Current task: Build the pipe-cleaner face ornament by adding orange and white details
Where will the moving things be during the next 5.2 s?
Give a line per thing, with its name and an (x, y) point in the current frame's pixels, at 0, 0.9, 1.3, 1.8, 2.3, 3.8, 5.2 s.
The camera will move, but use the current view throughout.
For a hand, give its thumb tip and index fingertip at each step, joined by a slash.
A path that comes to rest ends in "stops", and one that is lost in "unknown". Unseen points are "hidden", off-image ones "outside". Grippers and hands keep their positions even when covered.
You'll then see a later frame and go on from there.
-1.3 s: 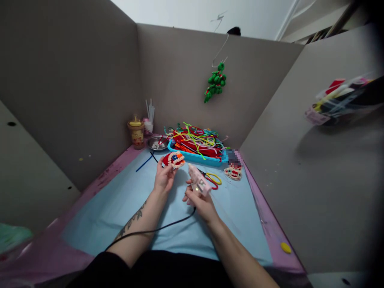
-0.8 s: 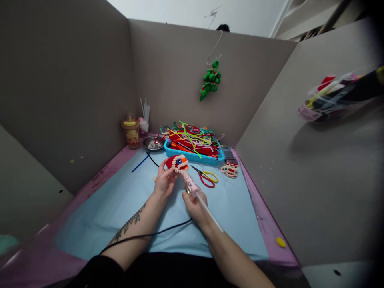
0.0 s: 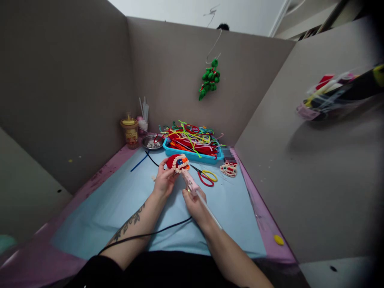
red, white and orange pipe-cleaner face ornament: (178, 163) (178, 163) (178, 163) (178, 163) (178, 163) (178, 164) (186, 167)
pink hot glue gun: (190, 183) (190, 183) (189, 183) (190, 183) (192, 184) (98, 186) (106, 184)
left hand: (175, 168)/(168, 160) (176, 168)/(168, 160) (176, 169)/(168, 160) (176, 169)/(168, 160) (176, 169)/(169, 159) (173, 167)/(169, 161) (181, 171)/(177, 160)
right hand: (185, 191)/(183, 186) (184, 190)/(183, 187) (184, 190)/(183, 188) (183, 192)/(182, 185) (184, 189)/(184, 196) (102, 175)/(106, 178) (190, 176)/(190, 173)

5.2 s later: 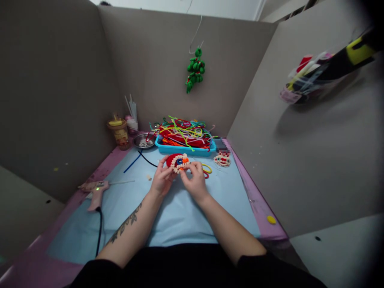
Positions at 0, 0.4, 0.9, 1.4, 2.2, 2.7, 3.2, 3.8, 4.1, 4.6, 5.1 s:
left hand: (174, 167)/(169, 157) (175, 169)/(170, 157) (171, 166)/(167, 158) (173, 167)/(168, 157) (173, 166)/(168, 158) (165, 165)/(167, 156) (168, 163)/(170, 156) (177, 169)/(178, 158) (181, 171)/(178, 157) (181, 171)/(177, 157) (176, 168)/(175, 161)
right hand: (182, 171)/(183, 168) (184, 171)/(183, 171) (186, 173)/(182, 169) (183, 174)/(177, 168) (182, 176)/(177, 168) (191, 167)/(192, 164) (189, 170)/(190, 163) (191, 170)/(193, 159) (189, 170)/(191, 159) stops

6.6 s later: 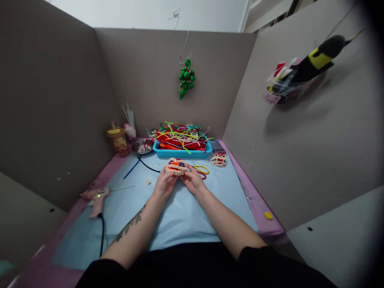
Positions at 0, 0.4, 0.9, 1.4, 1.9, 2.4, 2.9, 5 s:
red, white and orange pipe-cleaner face ornament: (176, 166) (175, 167) (175, 166) (176, 166) (176, 167) (175, 166) (176, 166) (159, 160)
left hand: (175, 172)/(172, 163) (177, 172)/(170, 163) (177, 173)/(171, 161) (177, 172)/(172, 161) (177, 172)/(173, 161) (176, 171)/(171, 162) (178, 173)/(173, 162) (166, 167)/(155, 157)
right hand: (184, 173)/(186, 164) (184, 174)/(185, 164) (184, 173)/(184, 164) (184, 172)/(183, 164) (184, 171)/(183, 163) (184, 171)/(185, 163) (185, 173)/(186, 163) (80, 219)/(94, 195)

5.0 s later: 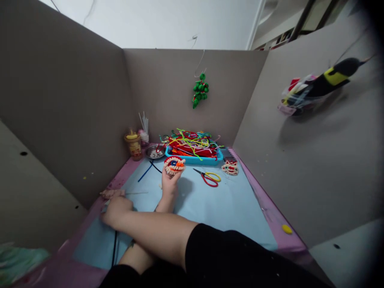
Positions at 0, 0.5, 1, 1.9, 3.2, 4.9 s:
red, white and orange pipe-cleaner face ornament: (175, 165) (176, 167) (178, 169) (182, 169) (177, 165) (174, 164)
pink hot glue gun: (113, 196) (105, 178) (208, 170) (202, 174) (195, 183) hidden
left hand: (181, 172)/(171, 161) (172, 171)/(171, 165) (176, 172)/(173, 166) (178, 173)/(177, 167) (172, 173)/(170, 164) (168, 171)/(169, 164)
right hand: (100, 217)/(112, 195) (82, 207)/(92, 200) (197, 174)/(199, 170) (194, 180)/(194, 175) (189, 190)/(185, 176) unknown

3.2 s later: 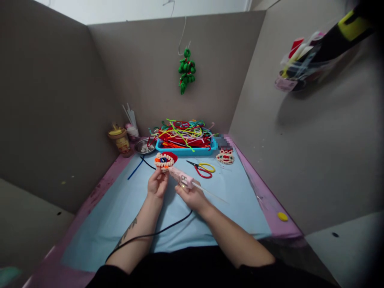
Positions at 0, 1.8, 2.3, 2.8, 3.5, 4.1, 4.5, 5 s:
pink hot glue gun: (183, 179) hidden (84, 212) (92, 211) stops

